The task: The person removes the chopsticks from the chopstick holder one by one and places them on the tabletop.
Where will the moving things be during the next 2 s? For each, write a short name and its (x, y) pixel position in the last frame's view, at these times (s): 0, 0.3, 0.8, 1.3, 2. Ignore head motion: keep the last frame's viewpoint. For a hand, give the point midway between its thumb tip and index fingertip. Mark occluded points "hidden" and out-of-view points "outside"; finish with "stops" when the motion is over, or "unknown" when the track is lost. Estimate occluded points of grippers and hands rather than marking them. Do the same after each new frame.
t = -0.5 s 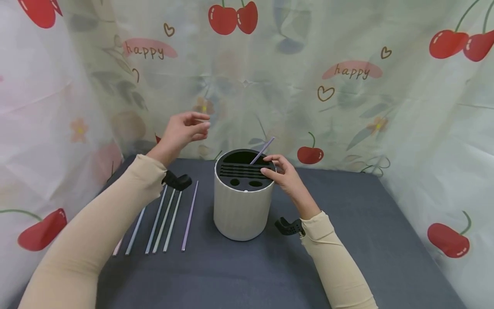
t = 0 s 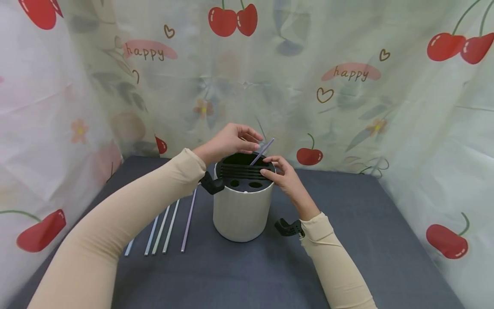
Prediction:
purple chopstick: (262, 152) (262, 152) (244, 139) (186, 136) (178, 215)
left hand: (260, 144) (262, 154) (248, 125) (187, 99) (187, 184)

